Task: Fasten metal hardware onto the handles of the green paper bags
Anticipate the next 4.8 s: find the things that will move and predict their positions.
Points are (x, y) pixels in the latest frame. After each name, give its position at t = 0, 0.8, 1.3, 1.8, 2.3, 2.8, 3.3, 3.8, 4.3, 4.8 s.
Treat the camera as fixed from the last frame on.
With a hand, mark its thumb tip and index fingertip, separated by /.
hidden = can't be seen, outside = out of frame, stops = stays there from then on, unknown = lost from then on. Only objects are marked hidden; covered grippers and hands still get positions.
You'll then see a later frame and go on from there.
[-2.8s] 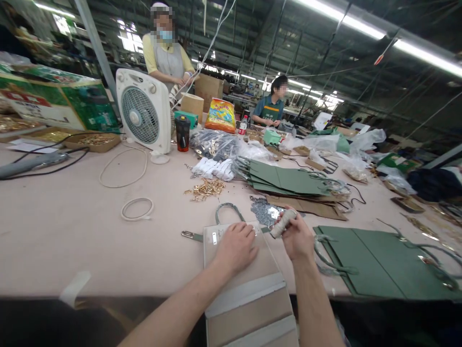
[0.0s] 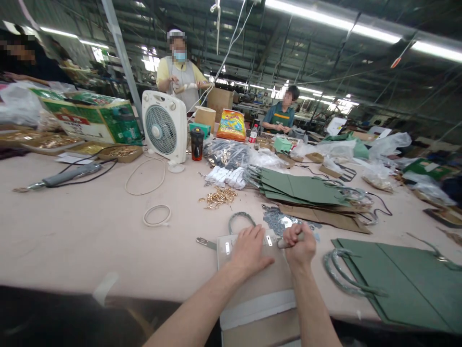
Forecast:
hand tool with wrapped handle: (290, 240) (266, 245) (262, 243) (259, 243) (252, 238) (261, 229) (251, 232) (253, 236) (260, 235) (247, 243)
left hand: (271, 257)/(265, 229) (247, 243)/(251, 242) (247, 241)/(250, 240) (246, 241)/(249, 241) (246, 242)/(248, 241) (251, 249)/(251, 236) (249, 244)/(250, 240) (255, 259)/(251, 238) (256, 260)/(251, 238) (253, 257)/(248, 245)
right hand: (305, 222)/(298, 233) (281, 227)/(272, 240) (278, 228)/(269, 240) (272, 229)/(265, 241) (263, 223)/(257, 235) (271, 209)/(266, 221) (254, 210)/(251, 222) (260, 212)/(258, 226) (268, 217)/(264, 231) (255, 225)/(252, 240)

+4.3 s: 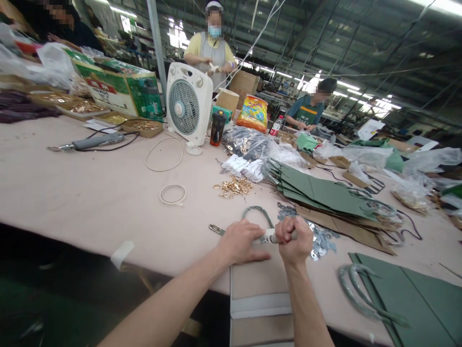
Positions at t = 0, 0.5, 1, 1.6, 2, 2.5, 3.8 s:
hand tool with wrapped handle: (282, 236) (267, 241) (268, 229) (274, 233) (270, 235) (311, 261) (247, 248)
left hand: (271, 260)/(267, 236) (267, 255)/(263, 242) (269, 258)/(263, 236) (269, 257)/(263, 237) (267, 255)/(262, 239) (233, 231)/(244, 219) (240, 242)/(243, 237)
right hand: (295, 218)/(288, 232) (279, 224)/(273, 239) (278, 204)/(274, 217) (284, 214)/(279, 228) (277, 219)/(273, 236) (343, 245)/(333, 254) (260, 231)/(250, 245)

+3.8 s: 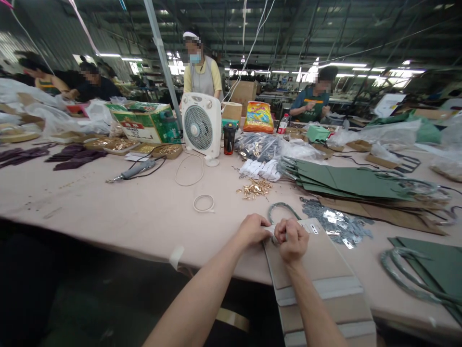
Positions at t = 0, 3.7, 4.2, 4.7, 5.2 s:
green bag panel with beige lining and handle: (314, 285) (315, 297) stops
hand tool with wrapped handle: (280, 237) hidden (403, 230) stops
long strip of beige tape: (176, 256) (176, 256) (211, 323) (205, 310) (310, 279)
left hand: (272, 236)/(273, 232) (192, 241)/(196, 244) (175, 259)/(171, 251) (189, 280)/(185, 272) (318, 285)/(320, 255)

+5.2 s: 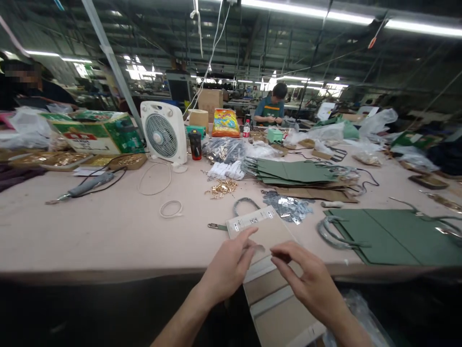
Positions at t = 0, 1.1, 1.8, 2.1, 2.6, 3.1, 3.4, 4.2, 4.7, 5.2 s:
green bag panel with beige lining and handle: (273, 276) (273, 276) (273, 276) (273, 276) (273, 276) (273, 276) (273, 276) (272, 262) (269, 265) (269, 265)
long strip of beige tape: (258, 251) (273, 250) (272, 246) (258, 237) (264, 245) (264, 245) (264, 244) (261, 238) (260, 243) (263, 247)
small piece of tape: hidden hidden hidden (281, 234) (270, 211) (268, 212) stops
left hand: (254, 250)/(259, 229) (270, 247)/(272, 257) (270, 242)/(272, 252) (260, 229)/(262, 237) (264, 239)/(267, 244) (263, 238)/(268, 243) (263, 239)/(268, 243) (261, 236)/(262, 224) (258, 246)/(261, 222) (262, 245)/(266, 252)
right hand: (276, 263)/(269, 257) (277, 251)/(273, 250) (277, 246)/(275, 251) (285, 235)/(282, 235) (271, 208)/(272, 212) (268, 209)/(269, 213) (267, 211)/(269, 214) (273, 201)/(272, 200) (264, 243)/(258, 238) (266, 246)/(263, 246)

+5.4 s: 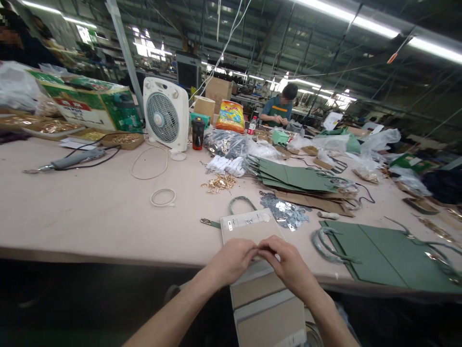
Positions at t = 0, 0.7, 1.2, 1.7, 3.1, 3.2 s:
long strip of beige tape: (256, 253) (256, 252) (249, 254) (247, 254) (247, 248) (245, 245)
small piece of tape: hidden hidden (266, 223) (247, 220) stops
left hand: (257, 250)/(257, 261) (256, 248)/(256, 260) (249, 248)/(253, 257) (249, 249)/(253, 258) (248, 243)/(254, 241) (246, 240)/(252, 235)
right hand: (262, 251)/(259, 253) (262, 250)/(257, 253) (268, 223)/(266, 225) (248, 216)/(248, 221) (252, 213)/(246, 210) (254, 213)/(249, 207)

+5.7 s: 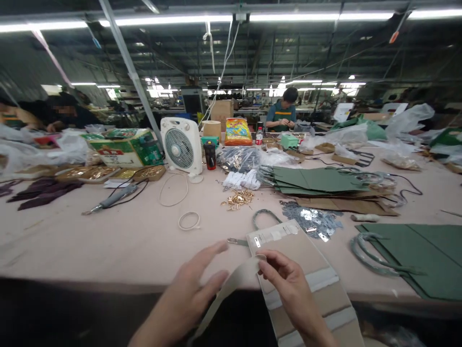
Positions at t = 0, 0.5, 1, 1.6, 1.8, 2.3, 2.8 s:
long strip of beige tape: (232, 282) (274, 273) (273, 271) (270, 273) (255, 267) hidden hidden
small piece of tape: hidden hidden hidden hidden (271, 281) (254, 241) (253, 241)
left hand: (218, 272)/(220, 247) (273, 268)/(277, 279) (270, 274)/(280, 283) (267, 273)/(271, 281) (256, 262)/(257, 273) (263, 271)/(265, 276) (264, 271)/(264, 276)
right hand: (262, 263)/(256, 257) (288, 271)/(288, 249) (279, 276)/(274, 277) (275, 277)/(274, 283) (279, 276)/(275, 278) (256, 239)/(257, 244) (255, 239)/(255, 244)

